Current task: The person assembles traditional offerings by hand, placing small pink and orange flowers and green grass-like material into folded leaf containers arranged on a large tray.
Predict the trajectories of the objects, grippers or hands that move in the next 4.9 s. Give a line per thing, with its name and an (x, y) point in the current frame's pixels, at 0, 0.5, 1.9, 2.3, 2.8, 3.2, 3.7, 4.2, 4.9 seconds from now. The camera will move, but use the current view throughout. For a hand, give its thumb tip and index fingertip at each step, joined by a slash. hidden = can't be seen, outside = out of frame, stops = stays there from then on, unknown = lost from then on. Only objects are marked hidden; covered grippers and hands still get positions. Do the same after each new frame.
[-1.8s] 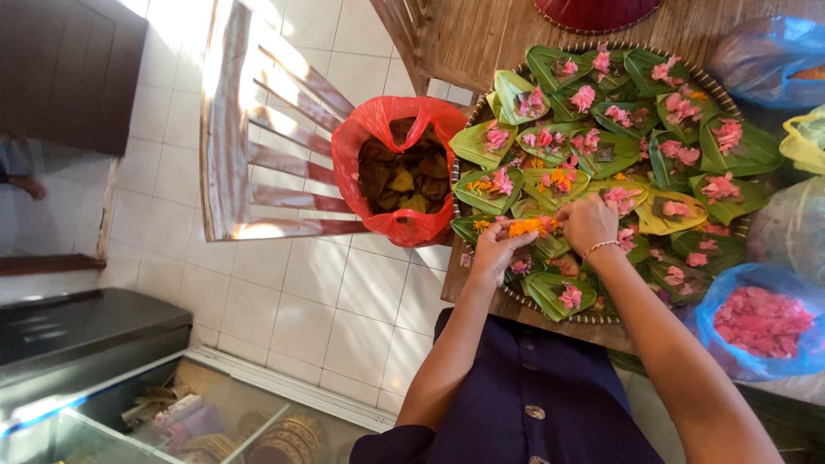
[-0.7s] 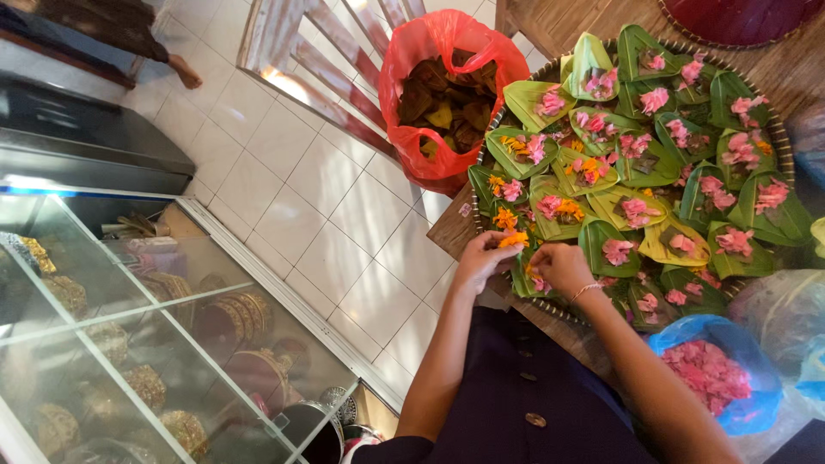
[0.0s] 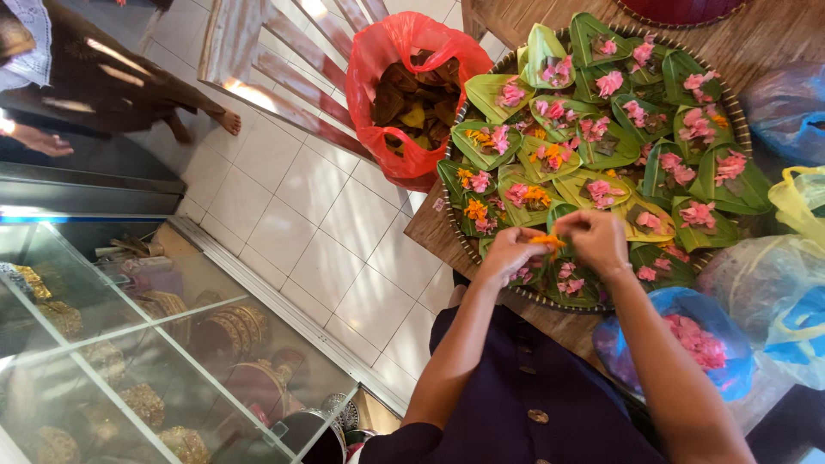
orange marigold flower: (545, 241) (547, 235) (605, 266) (610, 267) (624, 256) (622, 244) (601, 215) (575, 184) hidden
left hand: (550, 245)/(543, 237) (554, 247)/(548, 235) (613, 275)/(608, 263) (610, 273)/(603, 259) (640, 258)/(630, 252) (632, 250)/(611, 237) (614, 216)/(604, 209) (581, 184)/(573, 183) (617, 175)/(597, 158)
right hand: (566, 226)/(564, 219) (579, 225)/(580, 220) (633, 267)/(633, 257) (626, 293)/(626, 286) (645, 262)/(645, 258) (655, 260)/(667, 259) (621, 214)/(618, 210) (641, 199)/(649, 195) (678, 200)/(689, 195)

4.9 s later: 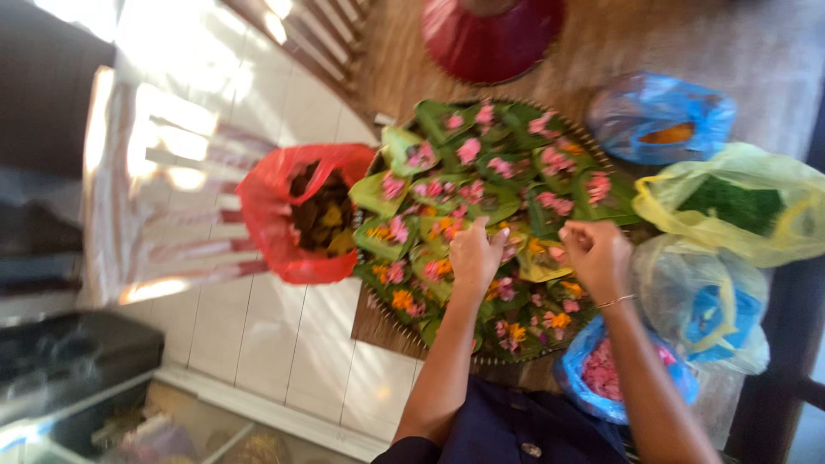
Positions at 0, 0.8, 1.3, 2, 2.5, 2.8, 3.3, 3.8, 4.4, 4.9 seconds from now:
orange marigold flower: hidden (655, 127) (660, 162) (558, 264) (535, 270) (516, 260) (407, 246) (363, 208) (397, 192) (396, 182)
left hand: (505, 231)/(484, 220) (634, 149)/(637, 113) (659, 192)/(694, 140) (572, 273)/(557, 260) (540, 267)/(529, 267) (522, 256)/(512, 259) (410, 244)/(404, 244) (362, 207)/(361, 209) (399, 193)/(401, 188) (397, 178)/(396, 175)
right hand: (564, 235)/(573, 227) (676, 134)/(679, 123) (682, 162)/(683, 159) (585, 259)/(587, 252) (598, 239)/(601, 235) (562, 252)/(562, 241) (431, 199)/(432, 193) (385, 185)/(387, 181) (420, 143)/(417, 140) (413, 156)/(412, 155)

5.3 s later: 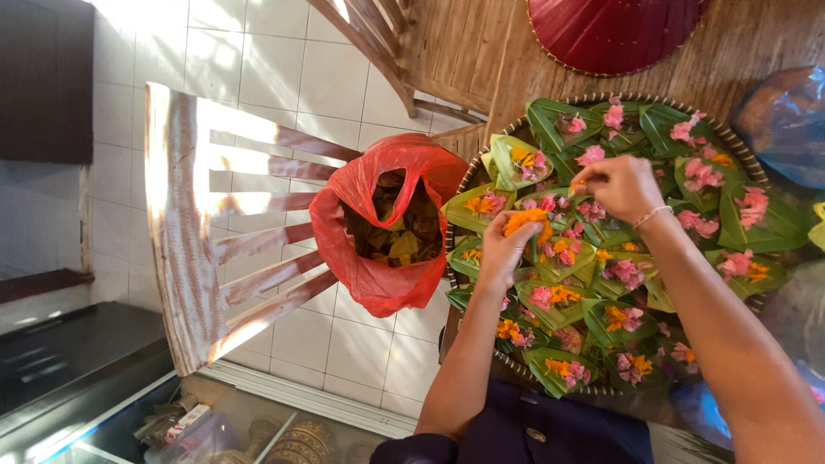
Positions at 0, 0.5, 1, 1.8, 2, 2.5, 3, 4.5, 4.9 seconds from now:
orange marigold flower: (527, 224) (539, 212) (575, 233) (551, 208) (546, 200) (538, 185) (538, 178) (593, 164) (603, 152)
left hand: (536, 223)/(527, 216) (545, 214)/(538, 208) (583, 233)/(574, 225) (556, 207)/(549, 199) (548, 198)/(536, 191) (544, 184)/(535, 181) (544, 178)/(534, 170) (595, 164)/(589, 160) (602, 156)/(592, 148)
right hand: (579, 178)/(575, 174) (565, 209)/(559, 200) (625, 214)/(623, 211) (585, 160)/(581, 158) (579, 150)/(575, 147) (570, 177)/(561, 168) (577, 113)/(575, 101) (646, 103)/(640, 106) (662, 109)/(656, 92)

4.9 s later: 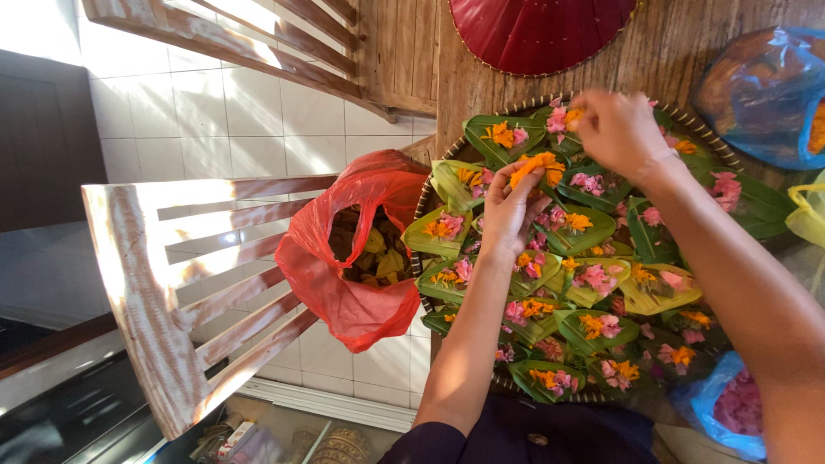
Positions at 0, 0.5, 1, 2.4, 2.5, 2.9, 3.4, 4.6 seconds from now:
orange marigold flower: (536, 169) (552, 178) (545, 181) (571, 205) (576, 216) (583, 224) (599, 247) (646, 230)
left hand: (534, 174)/(526, 165) (555, 178)/(549, 172) (550, 181)/(547, 171) (576, 216)/(574, 210) (581, 224)/(579, 217) (586, 232)/(580, 215) (604, 252)/(597, 240) (666, 242)/(650, 227)
right hand: (590, 114)/(581, 96) (600, 135)/(596, 133) (620, 119)/(611, 109) (605, 203)/(601, 193) (647, 165)/(649, 156) (672, 170)/(656, 158) (660, 210)/(661, 200) (728, 201)/(715, 185)

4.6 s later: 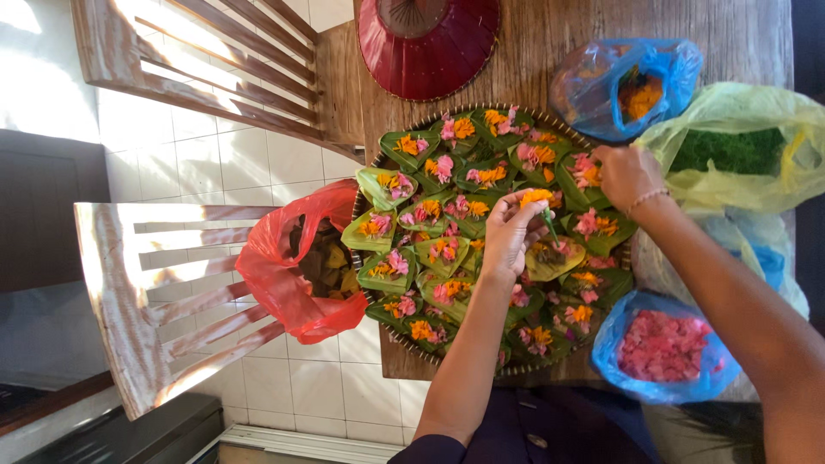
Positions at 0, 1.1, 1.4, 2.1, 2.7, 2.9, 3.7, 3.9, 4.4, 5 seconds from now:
orange marigold flower: (536, 200) (627, 85) stops
bunch of shredded green leaves: hidden (702, 155) (715, 156) (733, 156) (595, 252) (521, 261) (438, 285) (425, 292) (420, 299) (431, 297)
left hand: (538, 201)/(530, 193) (667, 195)/(691, 118) (701, 173)/(727, 116) (671, 170)/(687, 138) (556, 202)/(611, 191) (478, 250)/(515, 230) (402, 267)/(421, 268) (386, 268)/(403, 274) (392, 278)/(413, 288) (398, 286)/(428, 289)
right hand: (607, 170)/(596, 159) (713, 161)/(730, 149) (740, 146)/(740, 126) (805, 156)/(787, 130) (640, 264)/(613, 244) (544, 277)/(529, 258) (437, 332)/(421, 323) (440, 317)/(435, 308) (438, 323)/(441, 308) (427, 280)/(425, 274)

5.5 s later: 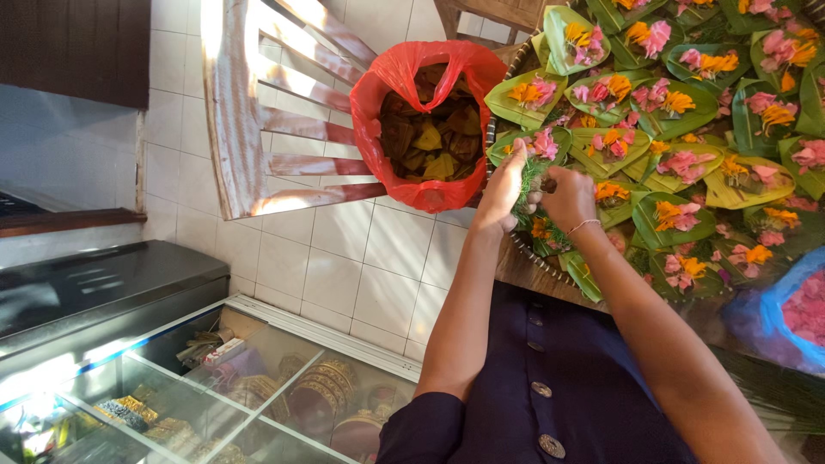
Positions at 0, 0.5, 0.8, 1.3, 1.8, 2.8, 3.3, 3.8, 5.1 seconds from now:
bunch of shredded green leaves: (528, 184) (581, 206) (570, 211) (582, 212) (612, 199) (592, 206) (611, 217) (598, 207) (630, 245)
left hand: (516, 140)/(537, 154) (585, 157)/(597, 180) (572, 164)/(588, 187) (566, 164)/(593, 167) (578, 162)/(611, 169) (548, 171)/(582, 165) (577, 187)/(601, 175) (578, 174)/(597, 188) (637, 200)/(656, 249)
right hand: (533, 196)/(541, 184) (596, 195)/(592, 185) (606, 193)/(604, 182) (617, 207)/(620, 186) (648, 205)/(641, 195) (623, 212)/(612, 202) (687, 204)/(691, 191) (722, 190)/(722, 179) (649, 237)/(643, 230)

